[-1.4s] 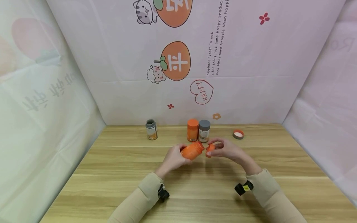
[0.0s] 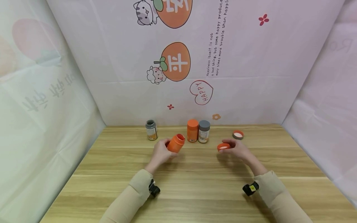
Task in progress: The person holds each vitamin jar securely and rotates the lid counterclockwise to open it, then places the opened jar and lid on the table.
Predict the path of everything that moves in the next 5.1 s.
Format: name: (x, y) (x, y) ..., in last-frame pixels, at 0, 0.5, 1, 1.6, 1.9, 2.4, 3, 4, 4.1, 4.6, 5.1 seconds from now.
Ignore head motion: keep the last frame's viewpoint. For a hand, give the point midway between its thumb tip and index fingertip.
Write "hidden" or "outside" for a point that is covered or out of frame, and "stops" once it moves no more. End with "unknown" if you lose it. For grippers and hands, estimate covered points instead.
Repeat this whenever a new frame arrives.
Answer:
orange vitamin jar: (176, 144) (171, 142) (166, 141) (161, 140) (160, 140) (157, 140) (154, 140) (149, 139) stops
orange jar lid: (224, 147) (227, 147) (230, 146) (232, 146) (234, 146) (237, 145) (238, 145) (240, 144) stops
left hand: (179, 148) (175, 147) (171, 145) (166, 144) (165, 144) (162, 144) (159, 143) (154, 142) stops
right hand: (224, 145) (228, 147) (232, 146) (234, 144) (236, 145) (239, 145) (240, 144) (243, 144) (243, 144) (244, 143) (246, 143)

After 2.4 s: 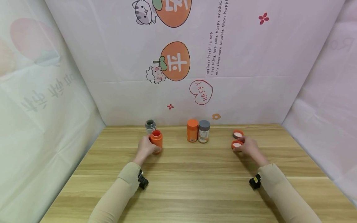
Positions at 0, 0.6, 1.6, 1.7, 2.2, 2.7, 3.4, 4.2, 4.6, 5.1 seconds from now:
orange vitamin jar: (156, 140) (153, 140) (149, 139) stops
left hand: (161, 144) (158, 143) (153, 142) (153, 142) (153, 142) (152, 141) (152, 141) (151, 142) (151, 145) (151, 151)
right hand: (239, 145) (240, 144) (243, 144) (243, 144) (245, 143) (246, 143) (246, 142) (247, 144) (249, 146) (249, 148)

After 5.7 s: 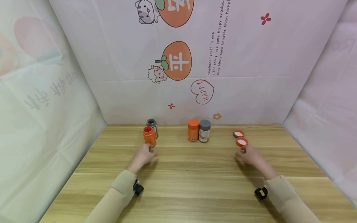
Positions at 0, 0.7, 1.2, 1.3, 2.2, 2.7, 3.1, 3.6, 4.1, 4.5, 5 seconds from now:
left hand: (158, 150) (169, 147) (176, 143) (177, 143) (184, 139) (185, 137) (188, 135) (193, 134) (196, 133) stops
right hand: (242, 151) (232, 149) (227, 147) (227, 147) (222, 145) stops

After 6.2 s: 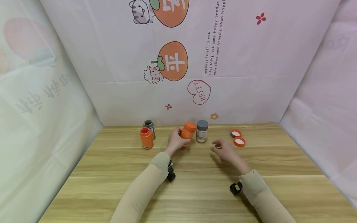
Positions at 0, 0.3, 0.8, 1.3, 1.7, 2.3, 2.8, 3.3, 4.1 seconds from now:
orange vitamin jar: (187, 134) (187, 136) (188, 139) (188, 143) (189, 145) (189, 149) (191, 151) (192, 154) (193, 156)
orange jar lid: (190, 126) (193, 128) (194, 131) (195, 136) (195, 139) (197, 142) (199, 146) (201, 149) (203, 151)
left hand: (190, 137) (190, 138) (191, 141) (191, 146) (192, 149) (193, 152) (195, 155) (198, 158) (199, 158)
right hand: (215, 145) (214, 145) (212, 145) (211, 144) (210, 143) (207, 142) (204, 142) (202, 143) (202, 147)

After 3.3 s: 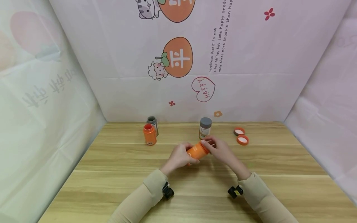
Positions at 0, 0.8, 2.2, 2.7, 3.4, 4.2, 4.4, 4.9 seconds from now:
right hand: (206, 141) (206, 144) (204, 147) (205, 147) (205, 149) (203, 148) (204, 148) (204, 144)

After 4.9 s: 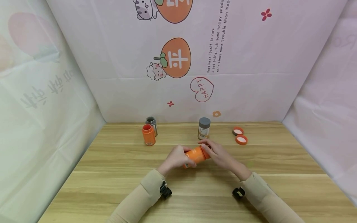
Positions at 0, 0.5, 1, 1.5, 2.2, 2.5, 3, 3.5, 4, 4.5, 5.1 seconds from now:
right hand: (203, 144) (205, 146) (206, 148) (206, 148) (206, 150) (207, 151) (208, 153) (208, 149) (208, 144) (208, 147) (208, 149)

